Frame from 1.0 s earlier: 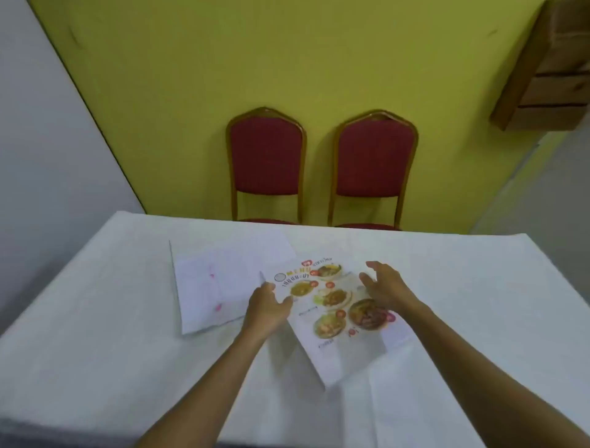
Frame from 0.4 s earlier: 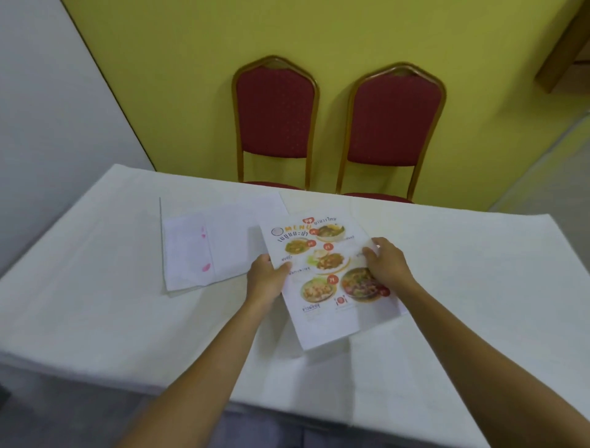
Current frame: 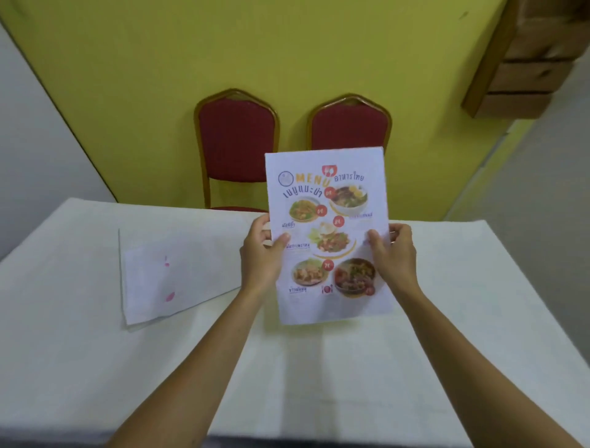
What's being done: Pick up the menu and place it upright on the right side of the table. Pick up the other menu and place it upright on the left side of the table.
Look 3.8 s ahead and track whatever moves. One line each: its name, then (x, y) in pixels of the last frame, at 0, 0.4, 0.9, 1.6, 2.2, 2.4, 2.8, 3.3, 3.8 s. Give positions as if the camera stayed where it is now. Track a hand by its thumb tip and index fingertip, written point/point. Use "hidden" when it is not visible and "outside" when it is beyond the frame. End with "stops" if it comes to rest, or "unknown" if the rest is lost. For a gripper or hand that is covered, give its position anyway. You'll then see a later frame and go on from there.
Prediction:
Thai food menu stand: (329, 236) (352, 244) (352, 243) stops
Chinese food menu stand: (189, 268) (189, 268) (189, 268) (189, 268) (189, 268) (189, 268) (190, 265) (183, 264) (139, 241)
left hand: (287, 231)/(273, 216) (308, 238)/(304, 233) (307, 237)/(305, 234) (250, 238)/(241, 217) (191, 290)/(187, 255) (206, 300)/(198, 267) (204, 303)/(196, 296) (189, 296)/(187, 300) (164, 278)/(158, 240)
right hand: (373, 229)/(385, 227) (394, 253)/(408, 251) (397, 256)/(405, 251) (315, 236)/(321, 213) (223, 269)/(235, 248) (240, 269)/(259, 254) (242, 257)/(264, 251) (246, 252)/(256, 242) (184, 190)/(183, 185)

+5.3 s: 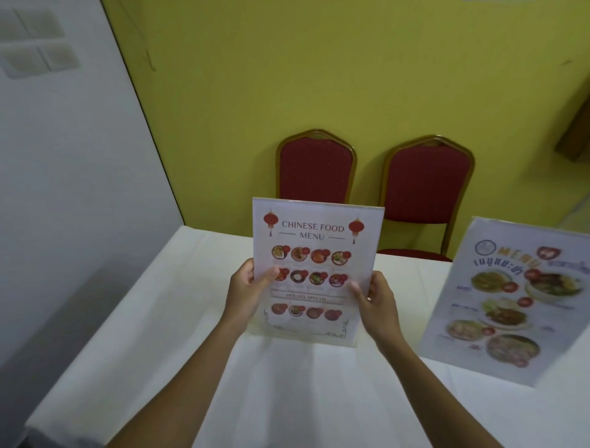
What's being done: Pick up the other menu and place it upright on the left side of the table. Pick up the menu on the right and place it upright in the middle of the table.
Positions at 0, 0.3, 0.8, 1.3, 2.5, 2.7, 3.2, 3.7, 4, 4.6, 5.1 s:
Thai food menu stand: (509, 301) (509, 301) (509, 301) (509, 301) (509, 301) (509, 301) (509, 301) (509, 301) (509, 301) (506, 303) (583, 281)
Chinese food menu stand: (312, 273) (310, 274) (303, 269) (231, 226) (209, 214) (207, 212) (200, 217) (200, 217) (200, 217) (200, 217) hidden
left hand: (278, 267)/(274, 260) (267, 289)/(266, 285) (251, 295)/(252, 287) (181, 259)/(181, 254) (162, 235)/(159, 230) (161, 227)/(150, 218) (277, 221)/(273, 205) (474, 276)/(451, 242) (477, 294)/(451, 269) (458, 302)/(455, 298) (523, 276)/(518, 269)
right hand: (350, 281)/(355, 279) (352, 297)/(354, 294) (340, 296)/(341, 290) (264, 239)/(264, 235) (241, 223)/(238, 220) (243, 220)/(246, 206) (331, 213)/(333, 196) (553, 291)/(568, 267) (588, 325)/outside (573, 329)/(577, 321) outside

